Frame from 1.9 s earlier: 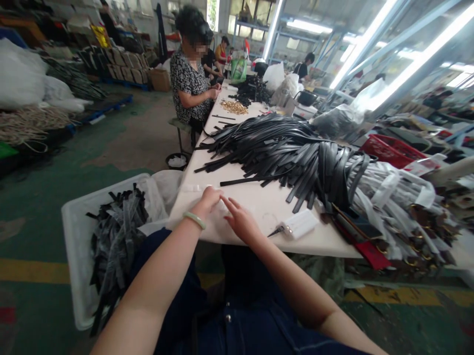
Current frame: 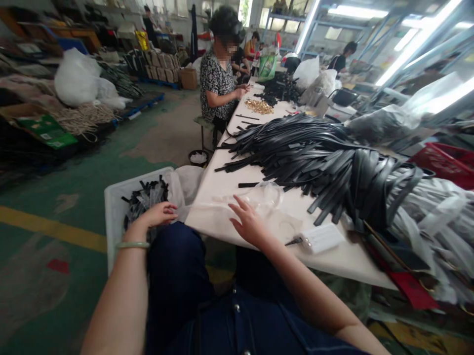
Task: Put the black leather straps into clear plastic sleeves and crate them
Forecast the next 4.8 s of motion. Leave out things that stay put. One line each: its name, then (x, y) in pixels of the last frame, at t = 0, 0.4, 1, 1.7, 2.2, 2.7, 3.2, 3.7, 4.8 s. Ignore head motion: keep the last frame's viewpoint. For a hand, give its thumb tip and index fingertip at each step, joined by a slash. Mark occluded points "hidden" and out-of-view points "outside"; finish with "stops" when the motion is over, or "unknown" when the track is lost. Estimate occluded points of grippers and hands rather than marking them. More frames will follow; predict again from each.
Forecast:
clear plastic sleeve: (211, 205) (225, 199) (261, 256) (260, 242) (242, 228) (237, 222) (239, 218) (239, 217) (233, 228)
black leather strap: hidden hidden hidden hidden (342, 194) (337, 180) (323, 182) (325, 180) (283, 197)
left hand: (181, 218)/(178, 212) (193, 205)/(183, 208) (229, 226)/(223, 222) (269, 197)/(263, 199) (257, 201)/(251, 205) (255, 195)/(248, 204) (261, 203)/(250, 205) (262, 206)/(258, 204) (257, 212)/(257, 217)
right hand: (233, 218)/(228, 205) (205, 215)/(204, 202) (230, 256)/(226, 240) (262, 216)/(257, 216) (324, 202)/(333, 206) (329, 177)/(331, 184) (293, 191)/(293, 193) (285, 187)/(285, 187) (270, 197)/(258, 194)

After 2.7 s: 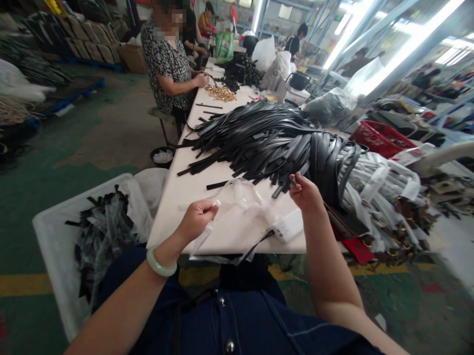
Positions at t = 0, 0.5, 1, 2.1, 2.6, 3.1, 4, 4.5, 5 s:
clear plastic sleeve: (201, 247) (202, 243) (202, 242) (199, 251) (196, 255) (204, 253) (189, 256) (199, 258) (245, 206)
black leather strap: (298, 176) (284, 188) (286, 185) (249, 203) (239, 213) (232, 215) (202, 243) (201, 254) (245, 206)
left hand: (219, 208)/(212, 220) (225, 218)/(214, 222) (227, 222)/(223, 220) (224, 226)/(225, 230) (223, 227)/(224, 232) (224, 224)/(224, 225) (218, 222)/(218, 230) (217, 223)/(219, 230) (208, 241)/(201, 249)
right hand: (291, 174)/(293, 179) (256, 202)/(257, 202) (248, 199)/(249, 197) (235, 207)/(223, 205) (235, 207)/(221, 204) (236, 204)/(221, 200) (221, 215)/(213, 212) (213, 227)/(208, 226) (281, 192)/(269, 189)

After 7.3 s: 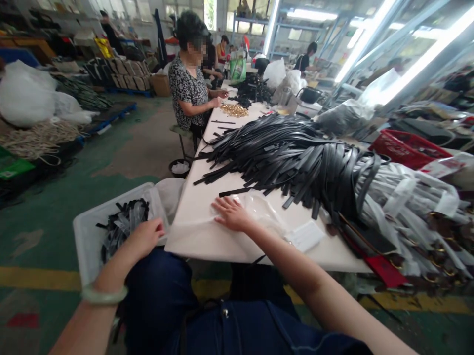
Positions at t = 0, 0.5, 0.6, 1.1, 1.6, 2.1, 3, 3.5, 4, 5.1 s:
clear plastic sleeve: (230, 212) (225, 209) (223, 209) (196, 225) (212, 275) (217, 273) (198, 260) (197, 264) (198, 266) (218, 250)
black leather strap: (243, 190) (243, 190) (243, 190) (243, 190) (243, 190) (243, 190) (262, 208) (258, 205) (245, 219) (234, 235)
left hand: (163, 231)/(161, 234) (133, 242)/(131, 236) (168, 247)/(172, 227) (157, 233)/(156, 225) (202, 250)/(206, 230) (215, 222)/(208, 230) (205, 222)/(201, 227) (215, 229)/(212, 233) (215, 231)/(210, 238) (237, 225)/(231, 232)
right hand: (215, 219)/(213, 203) (219, 209)/(216, 199) (223, 207)/(217, 205) (231, 224)/(223, 210) (206, 242)/(199, 242) (223, 208)/(222, 199) (221, 222)/(223, 224) (223, 231)/(225, 233) (227, 232)/(233, 227) (244, 225)/(251, 225)

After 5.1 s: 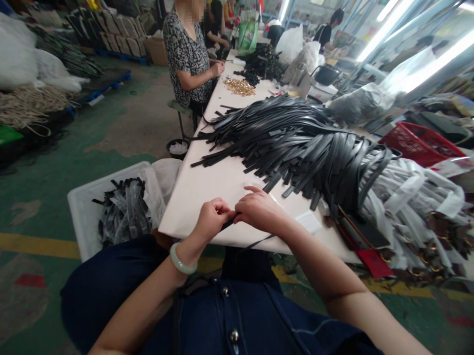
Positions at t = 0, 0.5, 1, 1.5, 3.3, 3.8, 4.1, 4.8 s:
clear plastic sleeve: (211, 242) (203, 245) (209, 241) (237, 181) hidden hidden hidden hidden
black leather strap: (230, 220) (222, 223) (225, 216) (235, 182) hidden hidden hidden hidden
clear plastic sleeve: (274, 200) (274, 200) hidden hidden (252, 211) (194, 216) (200, 230) (176, 228)
left hand: (234, 212)/(226, 219) (232, 213)/(223, 219) (235, 226)/(234, 222) (204, 227)/(201, 235) (231, 224)/(248, 205) (168, 212)/(168, 217) (196, 220)/(196, 215) (195, 206)/(190, 210)
right hand: (241, 213)/(248, 213) (256, 192)/(256, 178) (265, 181)/(239, 191) (206, 216)/(201, 202) (230, 214)/(230, 215) (222, 219)/(221, 224) (211, 215)/(212, 223) (249, 171)/(245, 165)

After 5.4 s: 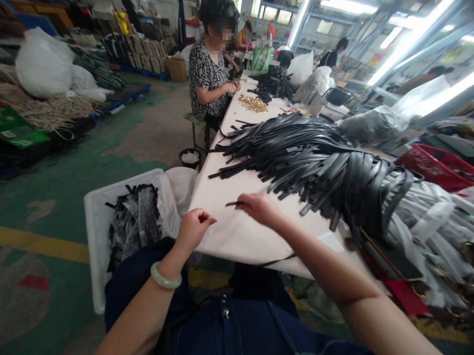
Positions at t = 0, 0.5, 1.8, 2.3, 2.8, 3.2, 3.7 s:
clear plastic sleeve: (201, 247) (204, 248) (207, 247) (217, 245) (219, 255) (226, 260) (257, 206)
black leather strap: (267, 194) (265, 207) (255, 229) (251, 226) (234, 235) (232, 250) (261, 205)
left hand: (216, 219)/(210, 221) (218, 222)/(216, 224) (245, 227)/(244, 238) (249, 222)/(245, 233) (246, 218)/(243, 230) (255, 217)/(253, 229) (211, 221)/(208, 224)
right hand: (238, 205)/(242, 206) (228, 221)/(231, 223) (260, 230)/(265, 231) (260, 223)/(265, 223) (284, 200)/(270, 201) (257, 206)/(243, 212) (236, 222)/(227, 206)

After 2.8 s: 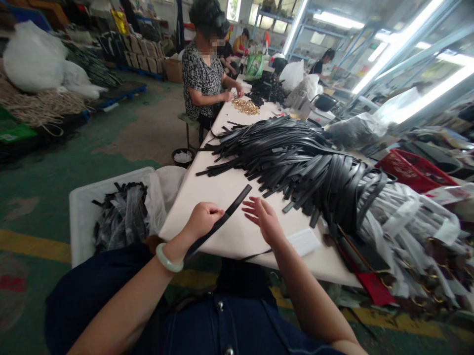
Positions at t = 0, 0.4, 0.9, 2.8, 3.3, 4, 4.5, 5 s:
clear plastic sleeve: (194, 247) (199, 251) (232, 200) hidden hidden hidden hidden hidden
black leather strap: (211, 229) (206, 242) (236, 199) hidden hidden hidden hidden hidden
bundle of clear plastic sleeves: hidden hidden hidden hidden (138, 213) (201, 200) (261, 188) (239, 199)
left hand: (223, 213)/(219, 224) (230, 210)/(228, 222) (189, 215)/(187, 218) unknown
right hand: (259, 195)/(248, 198) (232, 200)/(220, 207) (208, 214)/(202, 199) (196, 213)/(195, 198) (197, 213)/(197, 198) (197, 202)/(206, 178) (253, 200)/(245, 180) (256, 155)/(250, 135)

